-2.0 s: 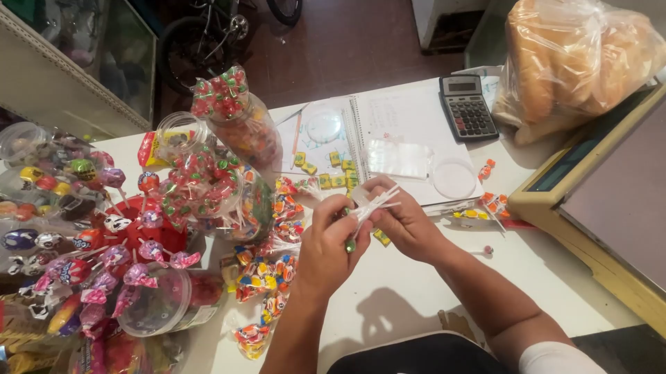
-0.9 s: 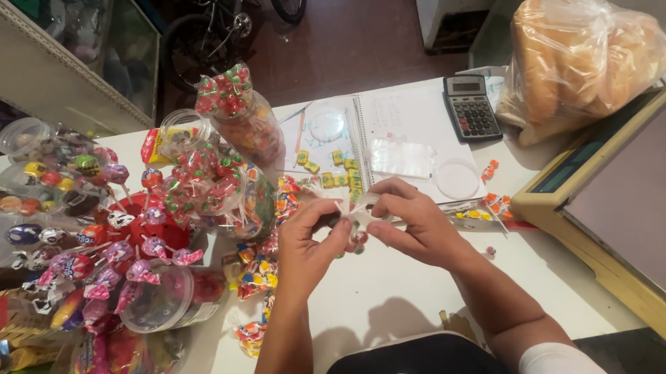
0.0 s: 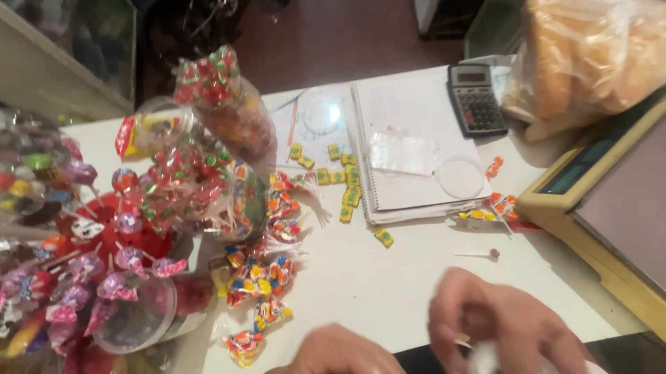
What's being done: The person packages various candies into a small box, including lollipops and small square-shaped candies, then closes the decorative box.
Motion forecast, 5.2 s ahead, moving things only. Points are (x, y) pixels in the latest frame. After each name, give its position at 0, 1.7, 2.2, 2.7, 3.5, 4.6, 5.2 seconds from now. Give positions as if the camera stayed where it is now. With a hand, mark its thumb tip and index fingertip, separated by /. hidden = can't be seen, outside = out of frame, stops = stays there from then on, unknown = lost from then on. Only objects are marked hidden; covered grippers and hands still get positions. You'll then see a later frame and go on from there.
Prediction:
bunch of red and green lollipops: hidden (322, 341) (317, 328) (320, 261) (377, 223) (410, 230) (394, 224)
roll of clear tape: (482, 358) (472, 346) (487, 202) hidden hidden (417, 170) (417, 170)
left hand: (318, 371)/outside (325, 348)/(326, 320) (319, 339)/(290, 294) (324, 259)/(306, 238) (361, 241)/(343, 218) (402, 239)/(386, 239) (390, 254)/(372, 245)
right hand: outside (600, 370)/outside (479, 216)/(483, 178) (396, 165)/(400, 151) (377, 249)/(382, 208) (405, 226)/(396, 223) (385, 263)/(378, 209)

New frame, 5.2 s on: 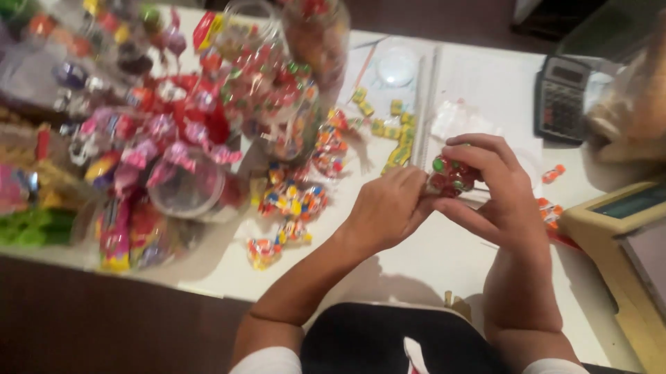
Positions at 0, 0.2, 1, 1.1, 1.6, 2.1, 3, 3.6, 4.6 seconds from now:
bunch of red and green lollipops: (445, 179) (411, 205) (320, 158) (318, 155) (326, 162) stops
small packet of orange and yellow candies: (263, 251) (263, 251) (257, 246) (262, 246) (270, 229) (308, 185) stops
left hand: (437, 199)/(419, 188) (401, 226)/(390, 206) (305, 247)/(292, 236) (291, 248)/(270, 235) (285, 238)/(283, 223) (332, 202)/(322, 182) (423, 222)/(403, 174) (419, 220)/(393, 184) (419, 222)/(415, 194)
right hand: (434, 201)/(448, 149) (408, 222)/(398, 186) (326, 170)/(313, 147) (323, 174)/(316, 142) (366, 222)/(361, 195) (456, 253)/(459, 228) (420, 198)/(416, 174) (374, 125)/(379, 124) (538, 242)/(542, 230)

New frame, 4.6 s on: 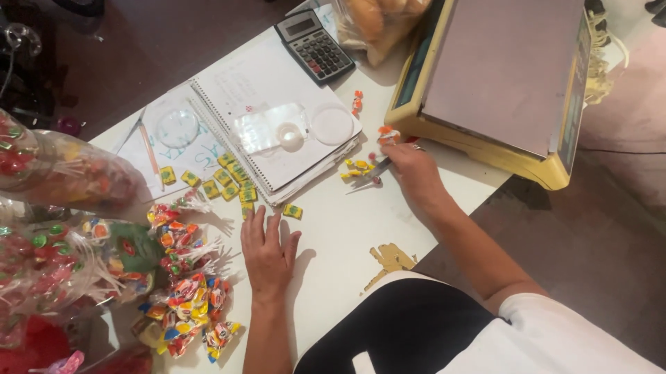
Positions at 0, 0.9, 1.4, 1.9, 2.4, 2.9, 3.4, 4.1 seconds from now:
small red lollipop: (376, 183) (333, 224) (308, 225) (308, 225) (308, 225) (308, 225) (308, 225) hidden
small dark lollipop: (373, 157) (373, 157) (373, 157) (373, 157) (363, 195) (331, 210) (319, 216) (303, 224)
yellow twist-wrapped candy: (355, 173) (355, 173) (343, 180) (325, 228) stops
left hand: (299, 232)/(279, 213) (320, 229)/(321, 215) (305, 233)/(302, 215) (306, 233)/(297, 214) (306, 232)/(298, 214) (305, 232)/(298, 215) (302, 232)/(298, 215) (304, 232)/(304, 222)
right hand: (387, 161)/(380, 152) (342, 226)/(336, 217) (353, 181)/(347, 175) (328, 226)/(324, 225) (374, 196)/(368, 192) (343, 212)/(340, 208) (324, 226)/(314, 228) (336, 229)/(328, 218)

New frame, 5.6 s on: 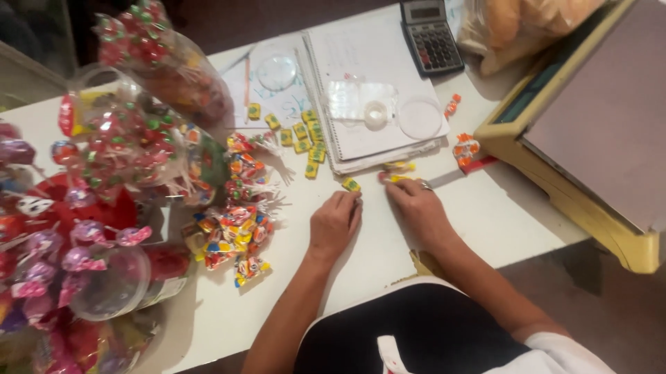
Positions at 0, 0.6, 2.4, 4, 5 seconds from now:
pink cartoon candy box: hidden outside outside outside (425, 208)
handful of multicolored candy skewers: hidden hidden outside outside (390, 198)
handful of orange and brown candy skewers: hidden hidden outside outside (454, 208)
left hand: (360, 204)/(360, 196) (356, 210)/(349, 208) outside outside (419, 231)/(387, 177)
right hand: (391, 195)/(385, 188) (348, 241)/(337, 210) (295, 203)/(300, 199) (338, 224)/(345, 207) (477, 190)/(457, 181)

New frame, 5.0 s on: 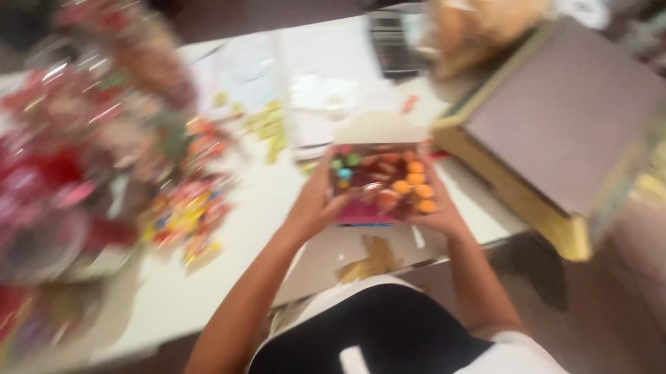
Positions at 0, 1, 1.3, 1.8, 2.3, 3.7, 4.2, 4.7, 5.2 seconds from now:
pink cartoon candy box: (377, 179) (361, 158) (357, 159) (357, 161) (357, 160) (350, 162) (331, 148) (323, 144) (276, 123)
handful of multicolored candy skewers: (344, 167) (339, 158) (334, 159) (333, 162) (334, 162) (329, 150) (349, 140) (380, 137) (375, 140)
handful of orange and brown candy skewers: (404, 180) (377, 142) (377, 137) (376, 137) (374, 138) hidden hidden hidden (316, 117)
left hand: (364, 190)/(339, 141) (363, 195)/(323, 137) (365, 215)/(318, 142) (362, 211)/(316, 144) (363, 209)/(315, 144) (353, 207)/(309, 146) (336, 195)/(313, 125) (305, 181)/(320, 123) (275, 168)/(267, 97)
right hand: (431, 172)/(414, 164) (365, 193)/(379, 154) (354, 175)/(367, 148) (348, 172)/(361, 156) (352, 174)/(363, 160) (337, 167)/(329, 131) (341, 181)/(335, 124) (364, 147)/(376, 132) (371, 152)/(382, 129)

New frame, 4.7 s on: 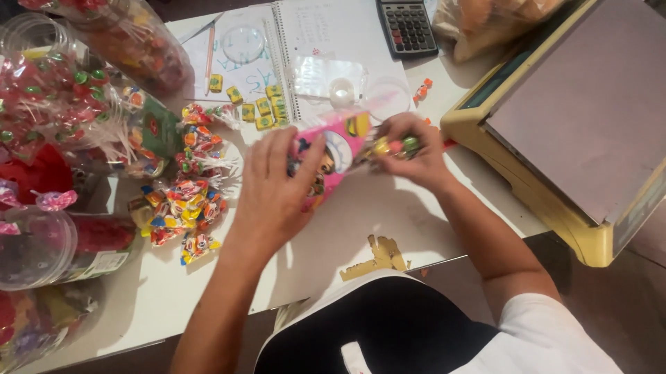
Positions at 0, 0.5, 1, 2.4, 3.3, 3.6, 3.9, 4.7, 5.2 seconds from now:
pink cartoon candy box: (328, 158) (275, 139) (309, 154) (287, 148) (302, 161) (297, 160) (293, 160) (264, 150) (274, 152)
handful of orange and brown candy skewers: hidden (321, 133) hidden (340, 159) (395, 156) stops
left hand: (309, 196)/(325, 139) (275, 187)/(263, 113) (303, 200)/(305, 130) (293, 202)/(234, 119) (308, 214)/(250, 137) (308, 212)/(245, 138) (300, 210)/(241, 136) (294, 202)/(213, 144) (299, 202)/(217, 143)
right hand: (373, 158)/(387, 141) (380, 159)/(392, 135) (324, 181)/(314, 146) (364, 166)/(356, 129) (316, 182)/(318, 155) (314, 182)/(319, 161) (321, 172)/(331, 158) (372, 144)/(358, 133) (320, 195)/(302, 164)

